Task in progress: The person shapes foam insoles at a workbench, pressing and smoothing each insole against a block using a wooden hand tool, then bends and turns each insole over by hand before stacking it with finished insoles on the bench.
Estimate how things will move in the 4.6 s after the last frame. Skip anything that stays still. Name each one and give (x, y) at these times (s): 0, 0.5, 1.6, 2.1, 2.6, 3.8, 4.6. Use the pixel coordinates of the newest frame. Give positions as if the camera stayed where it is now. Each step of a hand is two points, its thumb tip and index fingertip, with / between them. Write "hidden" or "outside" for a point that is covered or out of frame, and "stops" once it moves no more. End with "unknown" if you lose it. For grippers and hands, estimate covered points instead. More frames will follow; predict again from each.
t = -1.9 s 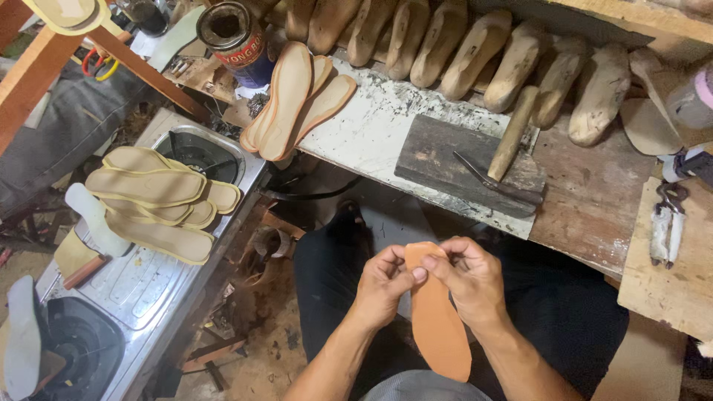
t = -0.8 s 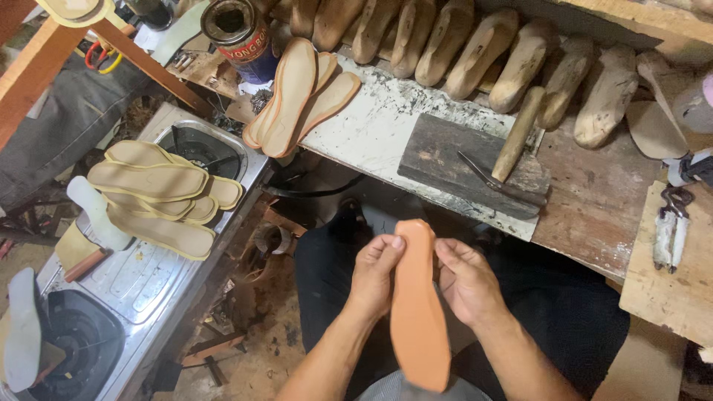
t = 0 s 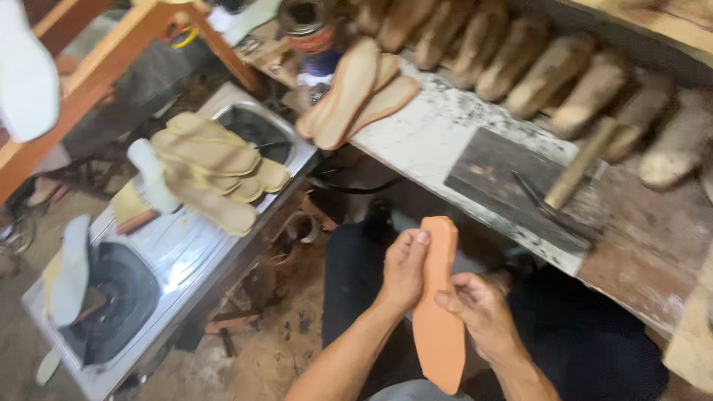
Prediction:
orange and beige foam insole: (438, 304) (456, 277) (425, 252) (417, 245) (413, 241) (406, 236) (399, 237)
left hand: (426, 234)/(435, 238) (441, 243)/(449, 254) (407, 222)/(418, 233) (396, 218)/(407, 225) (423, 263)/(431, 254) (419, 251)/(424, 242) (410, 248)/(418, 240)
right hand: (444, 291)/(444, 280) (477, 271)/(470, 269) (443, 283)/(442, 276) (435, 288)/(440, 279) (460, 278)/(452, 276) (469, 276)/(454, 274) (460, 285)/(455, 276)

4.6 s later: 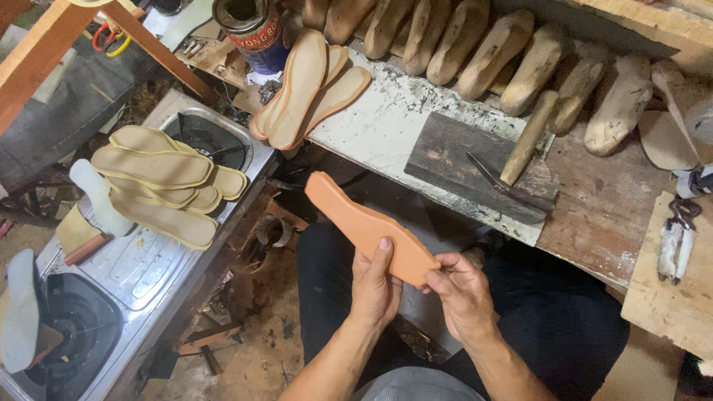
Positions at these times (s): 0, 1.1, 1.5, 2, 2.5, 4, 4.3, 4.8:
orange and beige foam insole: (371, 231) (373, 234) (371, 232) (419, 299) (446, 295) (480, 186) (468, 189) (479, 179)
wooden-handled hammer: (521, 154) (521, 154) (521, 154) (521, 154) (521, 154) (580, 142) (567, 139) (448, 90)
left hand: (382, 240)/(389, 232) (379, 238)/(391, 232) (388, 246)/(394, 236) (410, 283)/(410, 273) (384, 253)/(397, 232) (408, 157)/(407, 147) (412, 154)/(408, 147) (424, 156)/(416, 151)
right hand: (435, 271)/(431, 262) (441, 270)/(432, 268) (445, 261)/(432, 263) (453, 263)/(435, 253) (440, 289)/(434, 281) (576, 140)/(552, 136) (584, 129)/(548, 126) (434, 133)/(465, 110)

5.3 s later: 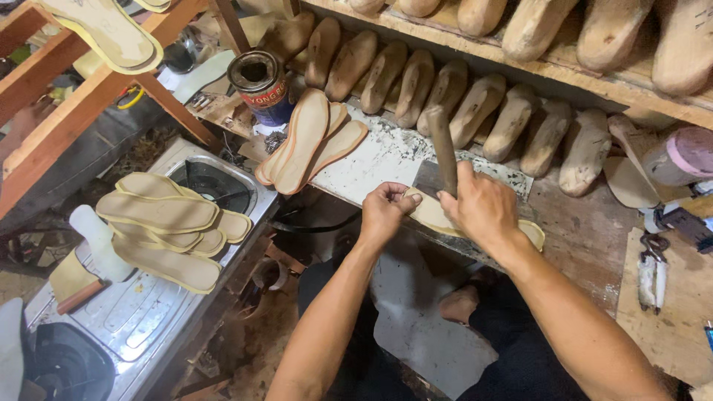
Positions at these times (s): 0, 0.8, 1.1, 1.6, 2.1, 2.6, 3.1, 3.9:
orange and beige foam insole: (470, 223) (464, 225) (464, 227) (463, 239) (450, 250) (451, 252) (448, 257) (428, 260)
wooden-handled hammer: (446, 163) (437, 150) (438, 152) (431, 152) (428, 146) (432, 146) (445, 161) (441, 156)
right hand: (440, 195)/(462, 177) (433, 188)/(454, 166) (436, 190)/(456, 166) (429, 191)/(448, 163) (425, 183)/(446, 158) (430, 186)/(452, 163) (443, 195)/(463, 167) (440, 192)/(459, 167)

